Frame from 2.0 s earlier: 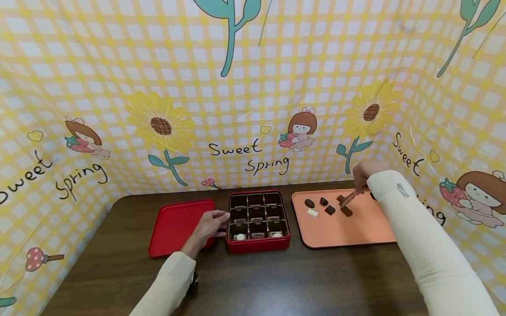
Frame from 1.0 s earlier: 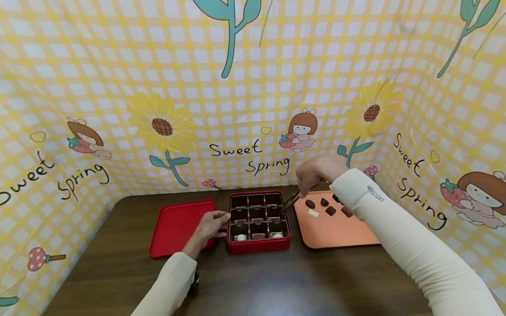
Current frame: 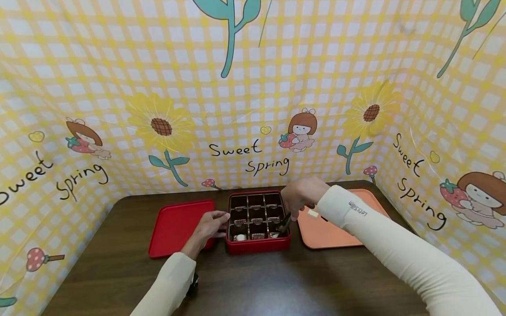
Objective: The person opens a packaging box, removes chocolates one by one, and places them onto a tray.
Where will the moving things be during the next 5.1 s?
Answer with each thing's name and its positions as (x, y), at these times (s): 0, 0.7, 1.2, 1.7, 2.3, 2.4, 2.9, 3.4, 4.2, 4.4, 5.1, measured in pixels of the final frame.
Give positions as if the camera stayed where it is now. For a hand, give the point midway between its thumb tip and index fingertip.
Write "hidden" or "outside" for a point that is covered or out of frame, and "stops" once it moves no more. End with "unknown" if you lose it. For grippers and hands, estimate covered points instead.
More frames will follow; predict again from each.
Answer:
metal tongs: (285, 222) (284, 225) (285, 225) (284, 219) (301, 203) (304, 202) (319, 213) (322, 217) (314, 211) (306, 206) (278, 202)
oval white chocolate: (274, 235) (274, 235) (275, 235) (276, 226) (291, 210) (296, 210) (311, 221) (315, 225) stops
right hand: (285, 217) (282, 220) (284, 219) (288, 208) (303, 193) (306, 193) (320, 203) (321, 209) (316, 203) (310, 196) (285, 190)

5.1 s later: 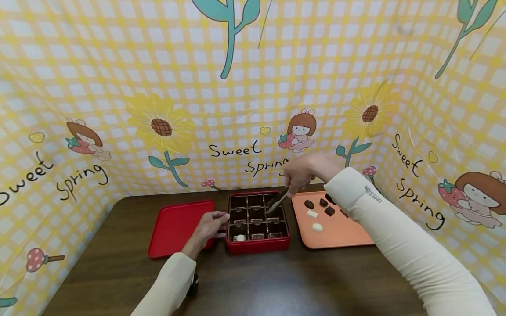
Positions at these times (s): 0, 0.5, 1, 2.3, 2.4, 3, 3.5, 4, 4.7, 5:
metal tongs: (277, 202) (268, 218) (267, 225) (264, 226) (265, 225) (265, 216) (289, 198) (317, 203) (337, 211) (337, 213)
rectangular brown chocolate: (258, 236) (258, 236) (258, 236) (256, 236) (256, 235) (256, 223) (278, 207) (308, 210) (330, 220) (332, 222)
right hand: (284, 190) (273, 207) (264, 217) (263, 221) (263, 220) (269, 204) (294, 190) (320, 192) (337, 202) (338, 203)

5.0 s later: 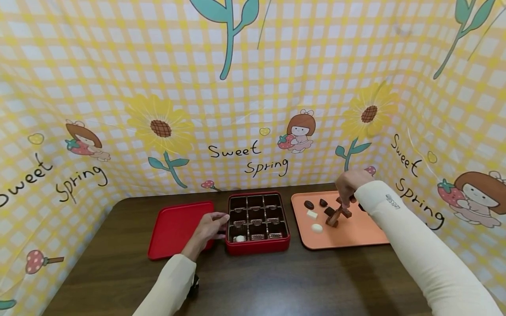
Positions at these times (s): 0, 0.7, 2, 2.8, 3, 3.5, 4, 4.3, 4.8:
metal tongs: (337, 213) (323, 205) (246, 224) (244, 228) (245, 228) (245, 229) (244, 227) (244, 224) (255, 208)
round white chocolate: (240, 239) (240, 239) (240, 239) (240, 239) (240, 239) (238, 238) (237, 237) (236, 233) (246, 215)
right hand: (337, 203) (325, 195) (247, 214) (244, 221) (243, 222) (244, 222) (244, 219) (244, 214) (259, 198)

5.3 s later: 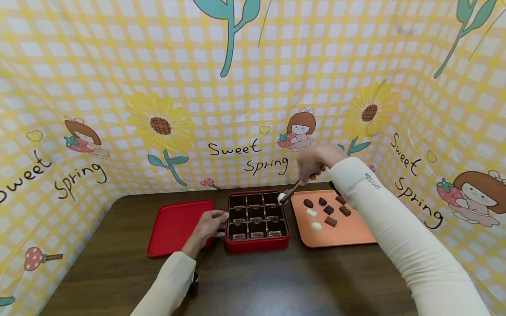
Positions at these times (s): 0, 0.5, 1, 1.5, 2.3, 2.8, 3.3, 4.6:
metal tongs: (291, 190) (319, 195) (341, 202) (354, 212) (357, 214) (357, 211) (321, 195) (257, 246)
round white chocolate: (281, 197) (310, 201) (332, 209) (346, 219) (349, 220) stops
right hand: (297, 181) (324, 184) (344, 193) (356, 200) (357, 203) (359, 199) (329, 196) (262, 240)

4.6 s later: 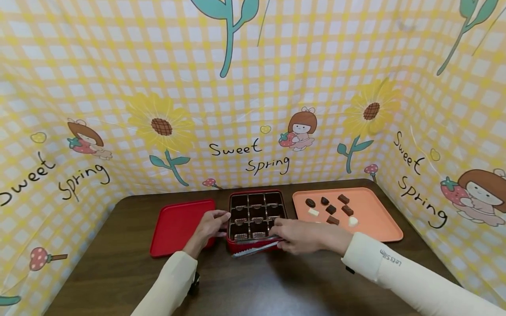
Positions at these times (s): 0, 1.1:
metal tongs: (258, 246) (254, 273)
right hand: (263, 240) (262, 268)

